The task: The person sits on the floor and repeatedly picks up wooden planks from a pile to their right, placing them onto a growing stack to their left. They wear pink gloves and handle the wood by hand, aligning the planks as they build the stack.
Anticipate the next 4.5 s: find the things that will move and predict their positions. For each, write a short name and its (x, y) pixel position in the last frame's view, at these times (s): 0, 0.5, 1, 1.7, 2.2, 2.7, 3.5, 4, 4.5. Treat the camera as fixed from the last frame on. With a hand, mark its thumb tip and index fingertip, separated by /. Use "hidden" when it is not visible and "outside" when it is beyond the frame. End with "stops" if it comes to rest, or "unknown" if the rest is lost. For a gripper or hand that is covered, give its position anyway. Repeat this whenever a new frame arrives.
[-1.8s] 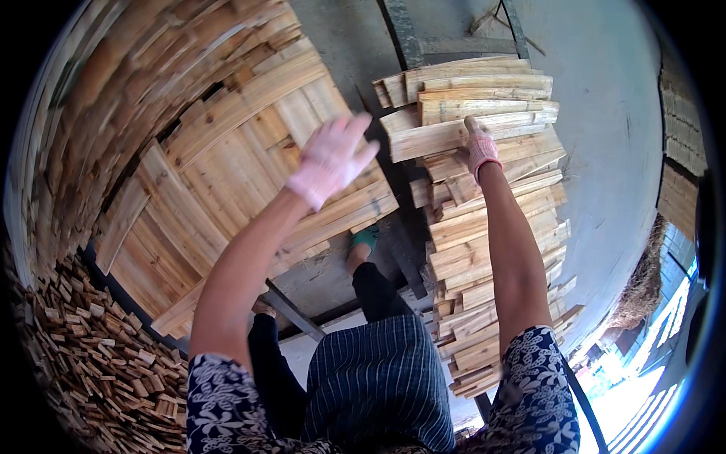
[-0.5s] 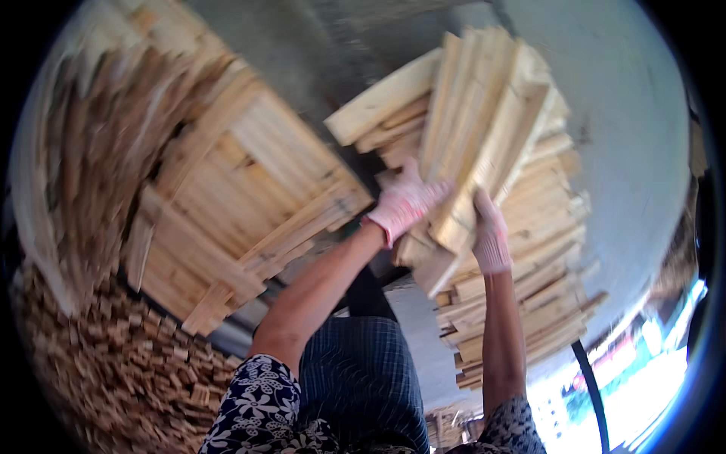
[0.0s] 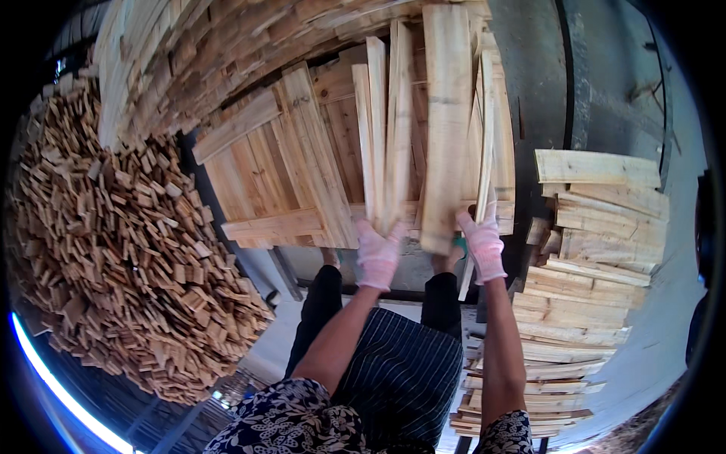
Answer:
bunch of narrow wooden planks: (383, 131) (391, 118) (371, 142) (378, 163) (284, 171) (286, 172) (404, 133) (390, 126) (390, 126)
bunch of pale wooden planks: (459, 131) (473, 113) (525, 139) (509, 129) (509, 129) (471, 137) (448, 141) (442, 129) hidden
knotty wooden plank: hidden (457, 120) (471, 136) (445, 153) (377, 159) (366, 150) stops
wide pale wooden plank: (598, 168) (598, 168) (598, 168) (598, 168) (598, 168) (598, 168) (598, 168) (594, 166) (439, 154)
left hand: (404, 227)/(374, 215) (394, 186)/(367, 171) (388, 172)/(347, 150) (373, 199)/(359, 173) (294, 188)/(268, 171) (298, 189)/(269, 170) (459, 168)/(453, 127) (559, 212)/(551, 164) (455, 277)/(422, 244)
right hand: (460, 220)/(485, 200) (435, 171)/(491, 142) (494, 181)/(533, 154) (429, 158)/(469, 120) (374, 155)/(396, 119) (467, 164)/(478, 139) (593, 241)/(606, 259) (594, 234)/(599, 274) (602, 246)/(602, 260)

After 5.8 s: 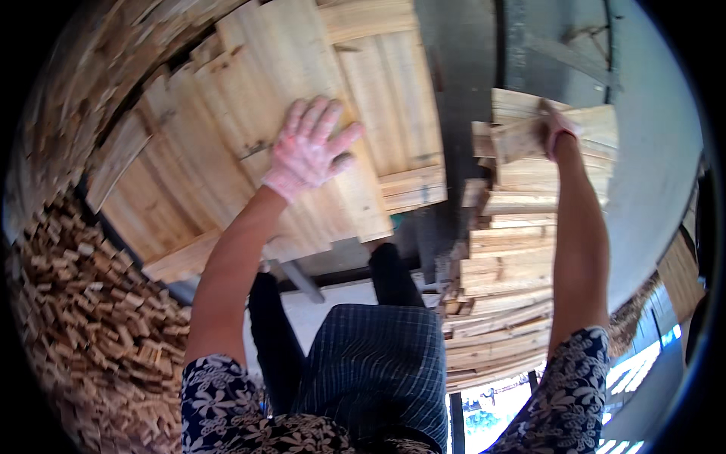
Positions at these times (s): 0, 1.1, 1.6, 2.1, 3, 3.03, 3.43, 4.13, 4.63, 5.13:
small bunch of wide wooden planks: (550, 132) (406, 102) (373, 96) stops
small bunch of long wooden planks: hidden (562, 142) (562, 142) (562, 142) (553, 152) (551, 154) (487, 203) (256, 131) (253, 148) (241, 149)
pair of wooden planks: hidden hidden (545, 210) (553, 223) (558, 222) (555, 222) (549, 246) (429, 90) (418, 100) (411, 95)
left hand: (348, 160)/(361, 127) (356, 155)/(355, 126) (347, 155)/(344, 127) (492, 186)/(503, 157) (511, 181)/(529, 143) (512, 181)/(529, 146) (430, 277)/(430, 207) (292, 223)/(249, 201) (297, 205)/(247, 191) (277, 207)/(227, 188)
right hand: (540, 93)/(547, 116) (431, 181)/(459, 143) (364, 129)/(399, 93) (533, 222)/(544, 223) (523, 198)/(534, 225) (525, 195)/(534, 225) (538, 235)/(532, 242) (453, 135)/(458, 116) (418, 138)/(444, 112) (492, 161)/(531, 162)

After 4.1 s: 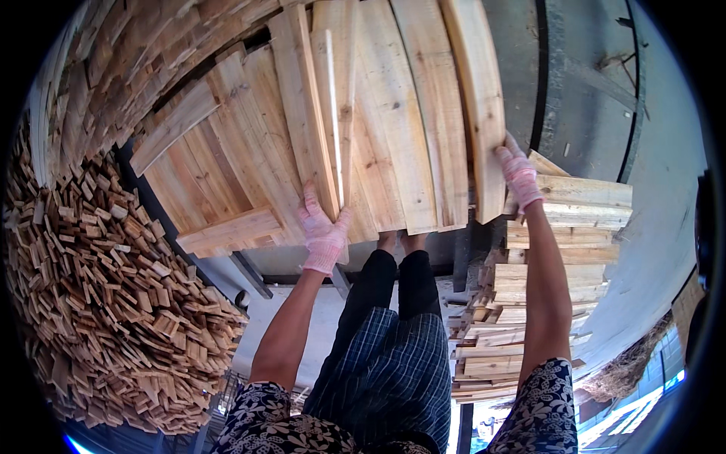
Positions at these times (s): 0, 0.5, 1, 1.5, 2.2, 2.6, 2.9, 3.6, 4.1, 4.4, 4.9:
small bunch of long wooden planks: (323, 119) (319, 134) (310, 130) (304, 158) (219, 170) (224, 175) (229, 226) (387, 246) (376, 244) (378, 267) (395, 201)
small bunch of thin wooden planks: (581, 193) (581, 193) (581, 192) (574, 222) (353, 137) (371, 150) (561, 185) (531, 195) (403, 99) (295, 56) (296, 60)
left hand: (342, 210)/(305, 183) (351, 193)/(304, 174) (334, 191)/(289, 166) (334, 202)/(285, 176) (234, 164)/(196, 177) (236, 169)/(207, 177) (239, 225)/(233, 211) (381, 242)/(389, 232) (363, 241)/(377, 228) (375, 266)/(384, 243) (439, 227)/(410, 189)
right hand: (495, 147)/(500, 130) (466, 145)/(489, 125) (528, 173)/(562, 177) (553, 223)/(566, 230) (337, 163)/(386, 127) (361, 173)/(406, 129) (548, 184)/(569, 156) (520, 161)/(524, 151) (474, 156)/(444, 110) (381, 48)/(333, 38) (364, 46)/(314, 50)

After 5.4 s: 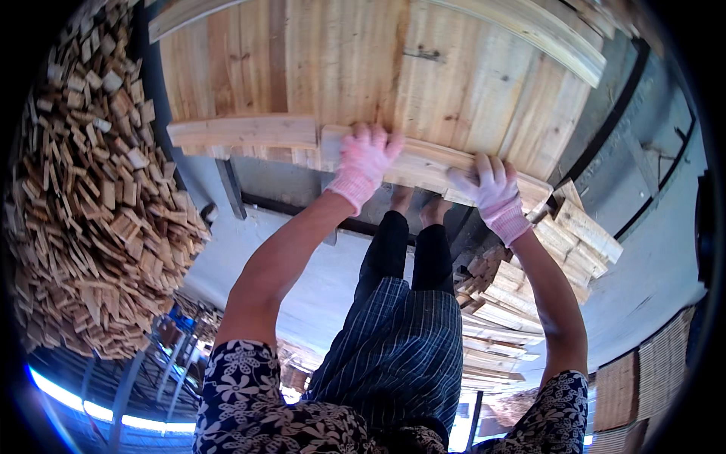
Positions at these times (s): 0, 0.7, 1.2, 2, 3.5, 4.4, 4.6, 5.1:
small bunch of long wooden planks: (431, 167) (457, 176) stops
bundle of long wooden planks: hidden (559, 276) (544, 260) (544, 323) (512, 328) (375, 102) (372, 92) (353, 107)
bundle of wide wooden planks: hidden (526, 285) (526, 284) (518, 315) (528, 311) (458, 75) (464, 101) (457, 94)
left hand: (377, 157)/(393, 129) (480, 270)/(494, 242) (503, 227)/(503, 214) (492, 330)/(500, 310) (458, 366)/(483, 319) (355, 228)/(346, 183) (345, 221)/(351, 175) (370, 133)/(342, 109)
right hand: (473, 185)/(452, 170) (478, 333)/(486, 333) (520, 271)/(514, 296) (506, 320)/(501, 300) (502, 341)/(492, 312) (417, 189)/(422, 166) (385, 169)/(436, 170) (414, 109)/(476, 97)

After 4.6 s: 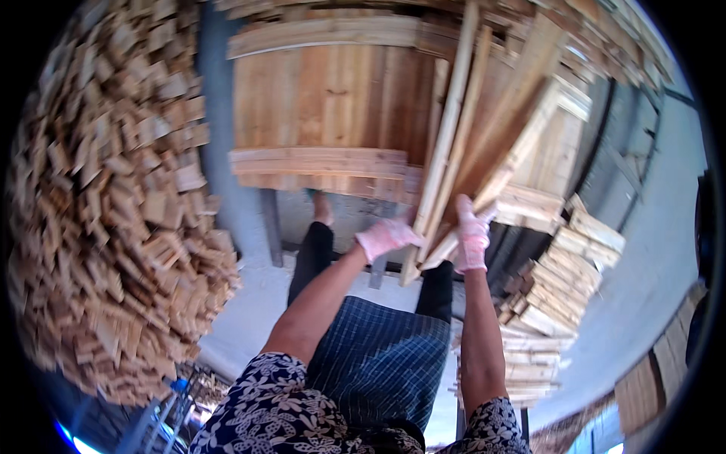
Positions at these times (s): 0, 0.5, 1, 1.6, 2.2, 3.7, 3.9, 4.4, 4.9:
bundle of long wooden planks: (448, 136) (446, 144) (300, 120) (266, 103) (242, 91) (240, 97) stops
bundle of wide wooden planks: (510, 142) (507, 137) (408, 133) (392, 94) (393, 92) (459, 148) (454, 149) (447, 147) (370, 98)
flat wooden plank: hidden hidden hidden (418, 124) (418, 124) (418, 124) (415, 123) (318, 96) (302, 95)
left hand: (424, 244)/(422, 207) (463, 163)/(422, 149) (309, 172)/(304, 168) (285, 154)/(263, 129) (270, 105)/(245, 81) (358, 120)/(350, 94) (438, 128)/(408, 105) (341, 116)/(319, 79) (318, 116)/(300, 91)
right hand: (462, 195)/(489, 198) (486, 147)/(516, 139) (379, 203)/(421, 169) (372, 132)/(406, 106) (384, 87)/(405, 69) (436, 149)/(477, 133) (439, 154)/(490, 143) (434, 149)/(465, 149) (360, 113)/(404, 82)

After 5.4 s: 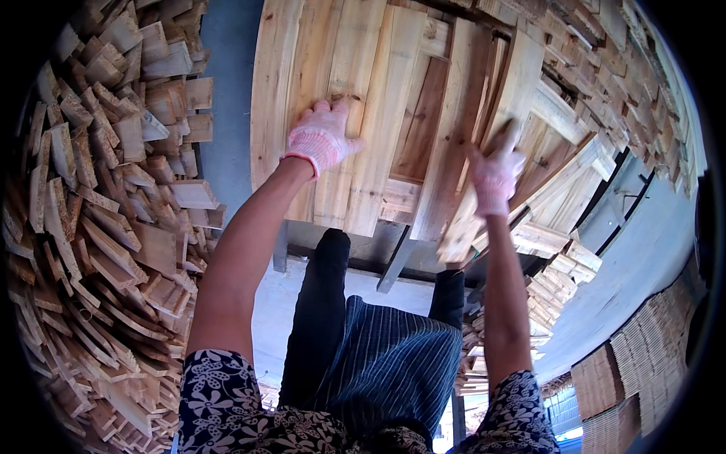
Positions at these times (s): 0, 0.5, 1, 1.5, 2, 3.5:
bundle of long wooden planks: (289, 96) (289, 96) (289, 96) (289, 96) (289, 96) (275, 99)
bundle of wide wooden planks: (499, 142) (453, 144) (482, 144) (476, 147) stops
narrow wooden plank: (550, 182) (550, 182) (550, 182) (540, 174) (509, 154) (508, 158)
left hand: (357, 144)/(337, 105) (351, 152)/(331, 100) (351, 152)/(331, 101) (341, 152)/(317, 101) (346, 149)/(324, 101) (290, 141)/(246, 105)
right hand: (468, 147)/(515, 122) (427, 136)/(469, 117) (467, 142)/(485, 121) (500, 192)/(541, 181) (479, 185)/(502, 163) (489, 196)/(504, 173)

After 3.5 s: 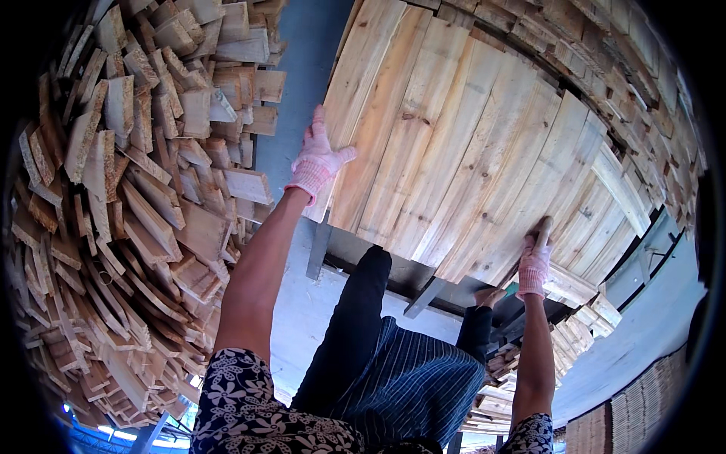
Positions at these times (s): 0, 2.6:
left hand: (353, 152)/(315, 107) (516, 361)/(520, 345)
right hand: (532, 239)/(549, 218) (470, 432)/(469, 436)

